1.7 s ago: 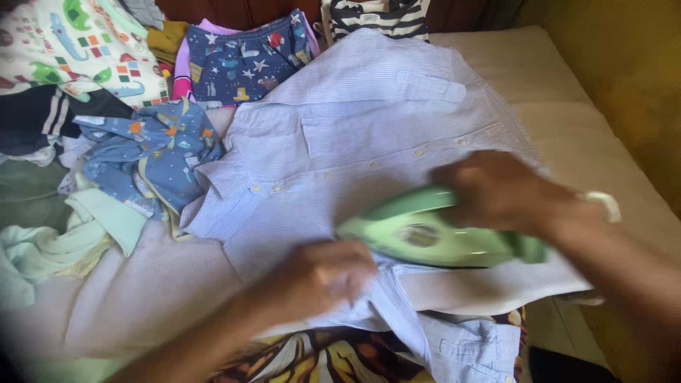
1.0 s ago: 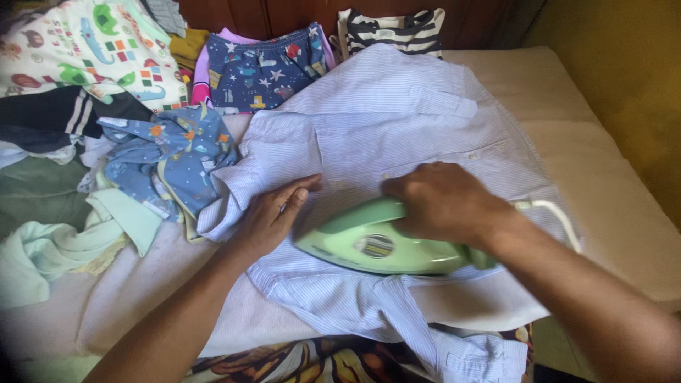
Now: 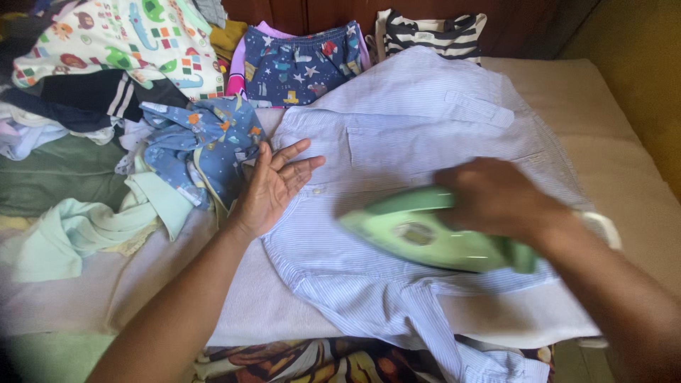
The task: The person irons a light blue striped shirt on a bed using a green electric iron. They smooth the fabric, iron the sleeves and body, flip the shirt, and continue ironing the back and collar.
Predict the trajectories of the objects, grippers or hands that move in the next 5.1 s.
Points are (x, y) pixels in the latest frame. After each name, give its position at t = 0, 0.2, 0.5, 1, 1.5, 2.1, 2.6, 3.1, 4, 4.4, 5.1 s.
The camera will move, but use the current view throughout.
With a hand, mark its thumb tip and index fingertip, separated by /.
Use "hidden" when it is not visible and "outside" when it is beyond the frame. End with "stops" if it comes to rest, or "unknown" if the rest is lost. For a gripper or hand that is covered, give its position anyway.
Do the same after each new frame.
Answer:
green electric iron: (434, 232) (482, 229) (371, 234) (552, 213) (512, 207) (489, 221) (531, 225) (406, 239) (378, 241) (469, 224) (415, 237)
light blue striped shirt: (399, 191) (396, 190) (421, 187) (400, 188) (401, 190) (405, 189) (397, 190) (404, 190) (415, 178) (405, 181) (400, 186)
left hand: (261, 145)/(309, 144) (270, 148)/(315, 149) (268, 147)/(311, 147) (325, 186)/(337, 184) (363, 196)/(365, 180) (372, 193)/(380, 175) (365, 193)/(372, 178) (331, 146)/(355, 149) (313, 142)/(332, 141) (311, 148)/(330, 145) (302, 175)/(303, 162)
right hand: (438, 217)/(433, 199) (480, 216)/(485, 201) (387, 218)/(382, 197) (571, 203)/(571, 184) (521, 190)/(524, 169) (495, 206)/(495, 187) (529, 210)/(538, 188) (410, 211)/(410, 202) (389, 205)/(388, 203) (466, 203)/(471, 184) (413, 212)/(412, 194)

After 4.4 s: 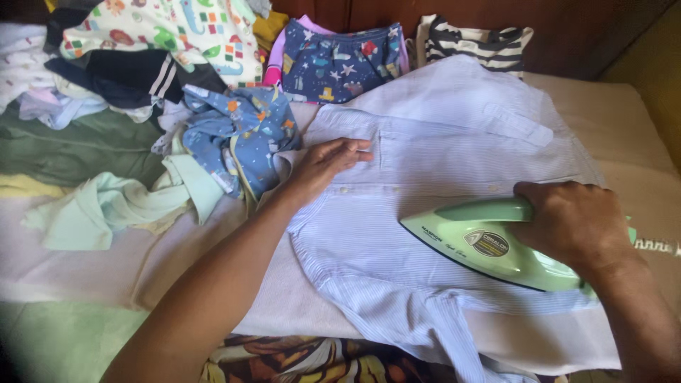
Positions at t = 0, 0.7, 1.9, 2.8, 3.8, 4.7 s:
green electric iron: (504, 244) (446, 249) (519, 248) (528, 245) (549, 247) (535, 250)
left hand: (351, 146)/(368, 146) (338, 173)/(340, 160) (336, 171)/(340, 164) stops
right hand: (504, 222)/(512, 202) (448, 223)/(449, 206) (522, 231)/(537, 212) (538, 226)/(551, 207) (558, 228)/(576, 208) (537, 228)/(550, 210)

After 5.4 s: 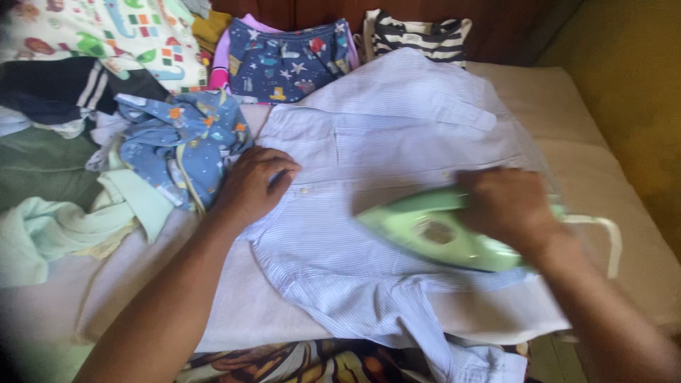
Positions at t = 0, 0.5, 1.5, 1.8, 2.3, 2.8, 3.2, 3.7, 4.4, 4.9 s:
green electric iron: (452, 230) (468, 230) (446, 236) (458, 232) (480, 219) (462, 219) (530, 211) (477, 223) (498, 231) (570, 201)
light blue striped shirt: (388, 186) (395, 192) (391, 190) (390, 187) (388, 191) (393, 184) (384, 187) (381, 187) (370, 192) (376, 190)
left hand: (292, 176)/(295, 171) (336, 206)/(345, 197) (344, 206)/(364, 191) (342, 207)/(361, 192) (351, 207)/(363, 189) (474, 210)/(479, 172) (545, 195)/(548, 161) (477, 209)/(479, 168) (497, 218)/(501, 175) (578, 186)/(578, 150)
right hand: (453, 202)/(459, 192) (470, 208)/(480, 194) (458, 212)/(446, 196) (465, 207)/(460, 194) (487, 198)/(488, 185) (531, 235)/(533, 223) (529, 260)/(528, 256) (518, 280)/(514, 272) (502, 282)/(498, 273) (501, 285)/(495, 274)

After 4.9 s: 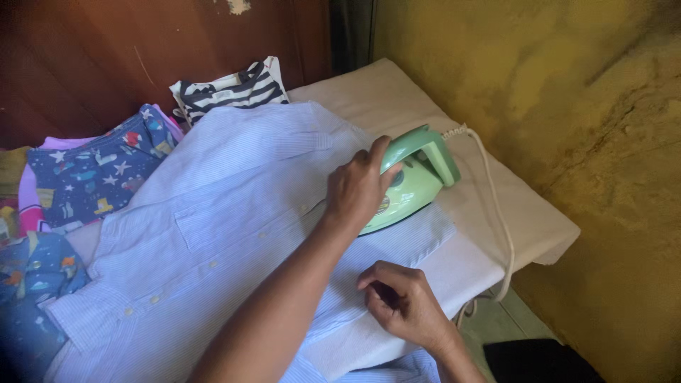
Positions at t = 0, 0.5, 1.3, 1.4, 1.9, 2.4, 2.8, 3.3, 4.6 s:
green electric iron: (399, 186) (350, 242) (339, 250) (331, 252) (391, 218) (329, 266) (328, 254) (239, 303) (488, 129)
light blue striped shirt: (245, 250) (241, 251) (240, 250) (235, 250) (249, 247) (245, 249) (245, 249) (263, 237) (261, 246)
left hand: (398, 171)/(383, 141) (348, 225)/(335, 187) (338, 233)/(325, 196) (331, 237)/(317, 198) (394, 203)/(382, 169) (336, 241)/(317, 194) (298, 242)/(290, 207) (171, 317)/(179, 298) outside/(273, 328)
right hand: (374, 293)/(364, 286) (374, 289)/(366, 281) (372, 288)/(364, 282) (372, 290)/(364, 283) (386, 279)/(380, 273) (352, 240)/(321, 194) (345, 227)/(336, 204) (252, 262)/(254, 242) (488, 162)/(514, 150)

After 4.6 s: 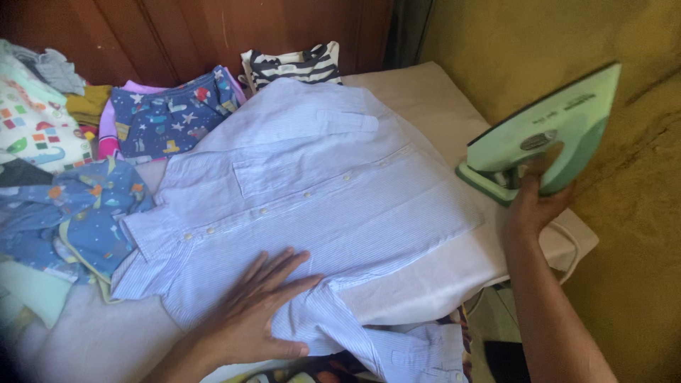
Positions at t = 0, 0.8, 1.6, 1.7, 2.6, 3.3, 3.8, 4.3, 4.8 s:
light blue striped shirt: (309, 213) (305, 217) (306, 217) (306, 218) (313, 229) (325, 245) (321, 239) stops
left hand: (300, 360)/(318, 281) (265, 349)/(265, 343) (253, 332)/(243, 333) (253, 329)/(243, 330) (230, 370)/(253, 342) (275, 276)/(281, 259) (253, 191)/(242, 166) (208, 174)/(194, 171) (203, 173)/(193, 171)
right hand: (534, 173)/(561, 165) (444, 248)/(436, 231) (460, 255)/(454, 238) (457, 253)/(451, 238) (477, 234)/(472, 227) (427, 227)/(418, 215) (371, 149)/(369, 120) (391, 133)/(398, 129) (385, 135)/(393, 123)

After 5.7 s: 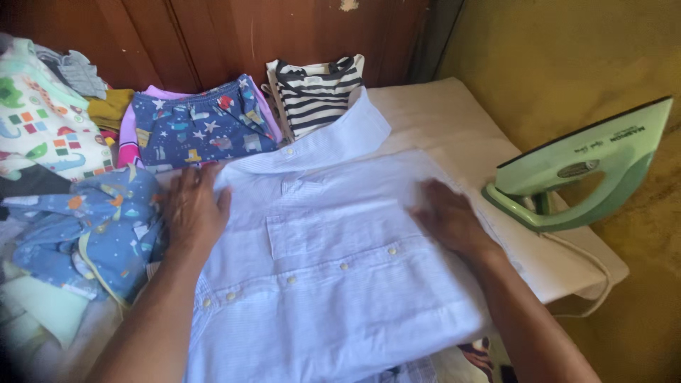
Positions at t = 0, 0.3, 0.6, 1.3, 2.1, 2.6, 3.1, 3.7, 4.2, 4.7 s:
green electric iron: (580, 168) (580, 168) (582, 169) (430, 201) (399, 204) (376, 199) (364, 187) (417, 182) (337, 217) (252, 228)
light blue striped shirt: (335, 255) (341, 252) (340, 257) (341, 253) (338, 258) (339, 258) (341, 260) (332, 253) (326, 268) (325, 268)
left hand: (230, 191)/(217, 171) (328, 224)/(327, 199) (345, 226)/(338, 194) (321, 201)/(323, 179) (306, 195)/(310, 172) (296, 190)/(297, 155) (293, 191)/(293, 154) (247, 220)/(248, 193) (210, 232)/(191, 235) (186, 238)/(174, 213)
right hand: (420, 206)/(426, 181) (539, 213)/(555, 207) (569, 209)/(609, 207) (437, 188)/(433, 175) (409, 186)/(406, 174) (389, 180)/(382, 167) (376, 171)/(370, 158) (431, 168)/(436, 156) (352, 199)/(343, 173) (266, 198)/(260, 184)

